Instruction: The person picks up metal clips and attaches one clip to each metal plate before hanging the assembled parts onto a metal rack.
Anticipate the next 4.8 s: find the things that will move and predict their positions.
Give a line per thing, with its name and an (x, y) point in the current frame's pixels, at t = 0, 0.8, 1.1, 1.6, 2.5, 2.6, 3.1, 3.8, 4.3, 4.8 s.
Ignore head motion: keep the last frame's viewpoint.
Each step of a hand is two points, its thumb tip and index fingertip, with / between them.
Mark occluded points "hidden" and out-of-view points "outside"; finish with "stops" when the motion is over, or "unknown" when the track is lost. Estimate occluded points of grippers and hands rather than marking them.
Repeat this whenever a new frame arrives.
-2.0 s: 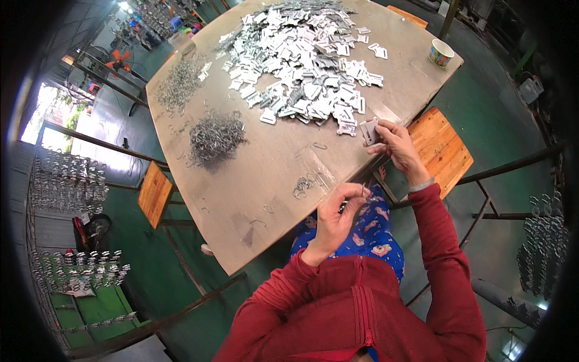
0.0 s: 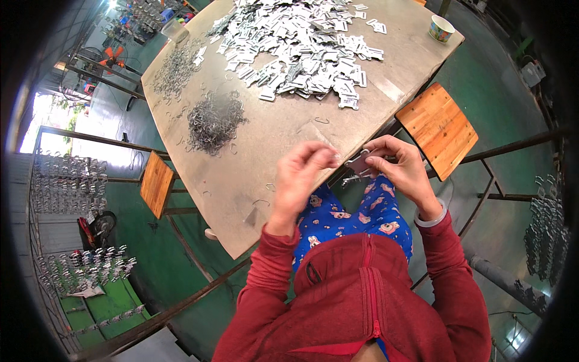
chain of metal plates and clips: (355, 178) (368, 175) (369, 164) (370, 163) (357, 163) (346, 170) (359, 167) (371, 173) (482, 232) hidden
flat metal plate: (359, 164) (368, 167) (371, 161) (367, 154) hidden hidden hidden hidden hidden hidden
flat metal plate: (348, 102) (348, 102) (348, 102) (367, 101) (367, 142) (361, 146) (362, 148) (377, 154) (531, 244) hidden
left hand: (322, 154)/(327, 151) (362, 159)/(364, 155) (359, 156)/(359, 151) (352, 147)/(353, 142) (348, 159)/(344, 146) (286, 142)/(280, 136) (266, 136)/(268, 135) (365, 143)/(367, 138) (494, 178)/(501, 158) (410, 160)/(412, 158)
right hand: (369, 159)/(366, 149) (376, 164)/(375, 137) (353, 108)/(349, 90) (367, 107)/(367, 86) (377, 135)/(382, 124) (375, 143)/(379, 138) (376, 146)/(371, 134) (389, 159)/(385, 146) (496, 199)/(514, 193) unknown

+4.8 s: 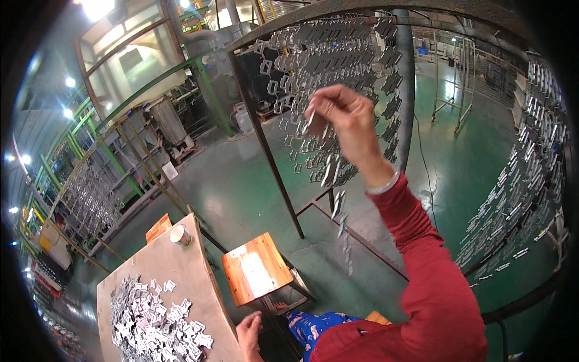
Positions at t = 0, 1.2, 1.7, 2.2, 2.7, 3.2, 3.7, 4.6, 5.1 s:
flat metal plate: hidden hidden hidden hidden hidden hidden hidden (199, 351) (208, 316)
left hand: (257, 316)/(257, 312) (222, 326)/(222, 319) outside outside outside outside outside outside (231, 361)/outside

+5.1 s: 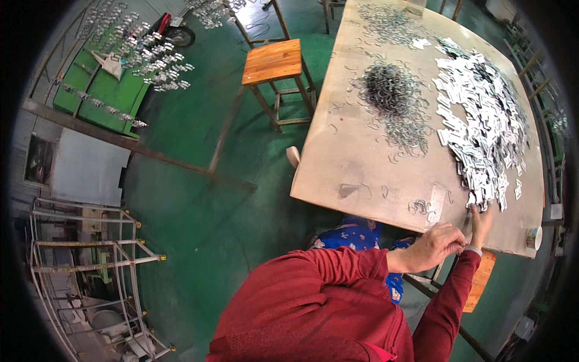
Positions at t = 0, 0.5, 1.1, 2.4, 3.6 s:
chain of metal plates and clips: (454, 234) (453, 244) (452, 249) (444, 260) (453, 258)
flat metal plate: (476, 201) (471, 213) (467, 232) (454, 256) (462, 259)
wire clip: hidden hidden (451, 240) (464, 241) hidden
left hand: (460, 248)/(460, 243) (453, 240)/(456, 236) (450, 248)/(450, 246) (461, 243)/(460, 240) (449, 252)/(452, 248)
right hand: (475, 205)/(488, 202) (472, 206)/(469, 208) (468, 238)/(468, 236) (451, 257)/(454, 255) (478, 212)/(480, 215)

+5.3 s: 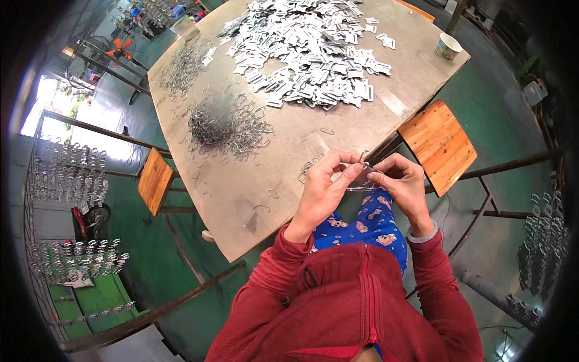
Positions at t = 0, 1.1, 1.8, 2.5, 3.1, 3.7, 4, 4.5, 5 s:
chain of metal plates and clips: (361, 187) (373, 176) (375, 169) (367, 171) (372, 178) (354, 183) (357, 189) (361, 192) (374, 187)
flat metal plate: hidden (361, 96) (372, 140) (368, 150) (369, 155) (363, 169) (363, 172) (364, 178) (374, 186)
left hand: (356, 164)/(357, 157) (361, 173)/(362, 169) (370, 172)/(371, 167) (361, 179)/(361, 174) (363, 183)/(363, 178) (259, 158)/(254, 157) (314, 160)/(317, 156) (356, 170)/(357, 167) (364, 186)/(364, 182)
right hand: (371, 173)/(375, 170) (365, 97)/(371, 87) (379, 140)/(386, 136) (374, 147)/(382, 144) (374, 159)/(382, 156) (371, 173)/(377, 167) (369, 177)/(376, 172) (368, 183)/(374, 178) (365, 102)/(362, 95)

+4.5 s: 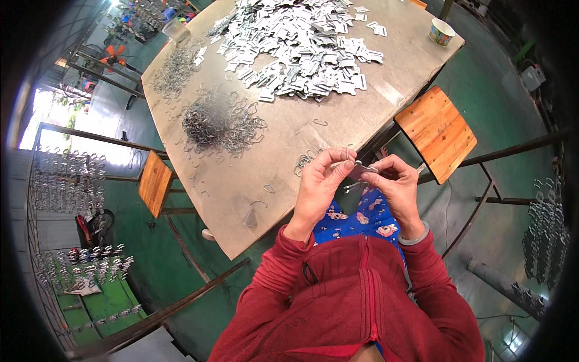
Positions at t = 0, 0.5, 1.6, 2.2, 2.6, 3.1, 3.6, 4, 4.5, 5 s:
chain of metal plates and clips: (356, 186) (370, 180) (360, 169) (348, 173) (352, 187) (350, 182) (372, 168) (364, 172) (366, 172) (370, 170)
flat metal plate: (360, 171) (370, 178) hidden hidden hidden hidden hidden hidden hidden hidden
flat metal plate: hidden hidden (350, 149) (355, 156) (353, 162) (352, 166) (371, 167) (364, 171) hidden hidden
flat metal plate: hidden hidden hidden hidden hidden hidden hidden (360, 92) (350, 102) (363, 132)
wire clip: hidden hidden hidden hidden (293, 134) (334, 144) (351, 159) (351, 163) (356, 161) (367, 158)
left hand: (350, 163)/(351, 160) (360, 180)/(359, 176) (357, 176)/(355, 166) (255, 146)/(255, 143) (284, 136)/(286, 133) (336, 156)/(337, 150) (354, 171)/(353, 165) (352, 176)/(351, 170) (356, 174)/(355, 167) (364, 170)/(364, 164)
right hand: (364, 176)/(370, 170) (358, 94)/(354, 87) (362, 154)/(367, 150) (366, 163)/(371, 158) (363, 168)/(368, 163) (362, 173)/(366, 167) (375, 94)/(375, 88) (355, 99)/(360, 85) (349, 105)/(351, 95) (369, 133)/(367, 119)

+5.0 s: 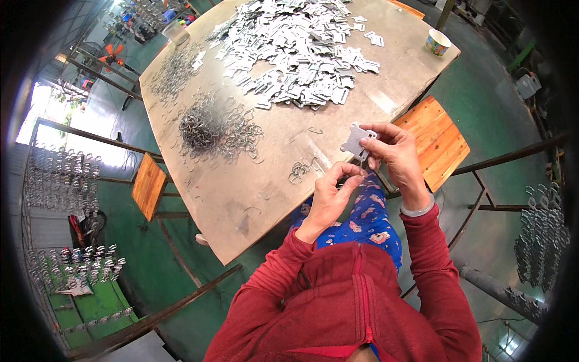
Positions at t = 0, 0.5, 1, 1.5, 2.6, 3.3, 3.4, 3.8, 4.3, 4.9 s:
chain of metal plates and clips: (364, 178) (340, 184) (339, 183) (354, 185) (355, 170) (362, 174) (363, 172) (341, 181) (343, 181) (349, 187)
flat metal plate: (357, 141) (355, 156) (351, 159) (355, 161) (355, 169) hidden hidden hidden hidden hidden
flat metal plate: hidden hidden hidden hidden hidden (358, 139) (361, 141) (354, 159) (346, 158) (354, 163)
left hand: (358, 178)/(358, 172) (269, 163)/(268, 155) (297, 153)/(298, 149) (344, 148)/(344, 145) (345, 175)/(346, 168) (354, 170)/(357, 166) (355, 171)/(357, 167) (269, 156)/(265, 154) (251, 156)/(247, 153) (224, 132)/(228, 137)
right hand: (364, 142)/(362, 128) (362, 157)/(360, 145) (358, 161)/(357, 150) (362, 163)/(361, 153) (346, 102)/(344, 96) (370, 135)/(371, 128) (371, 138)/(371, 132) (368, 157)/(366, 149) (360, 161)/(357, 153) (366, 163)/(364, 154)

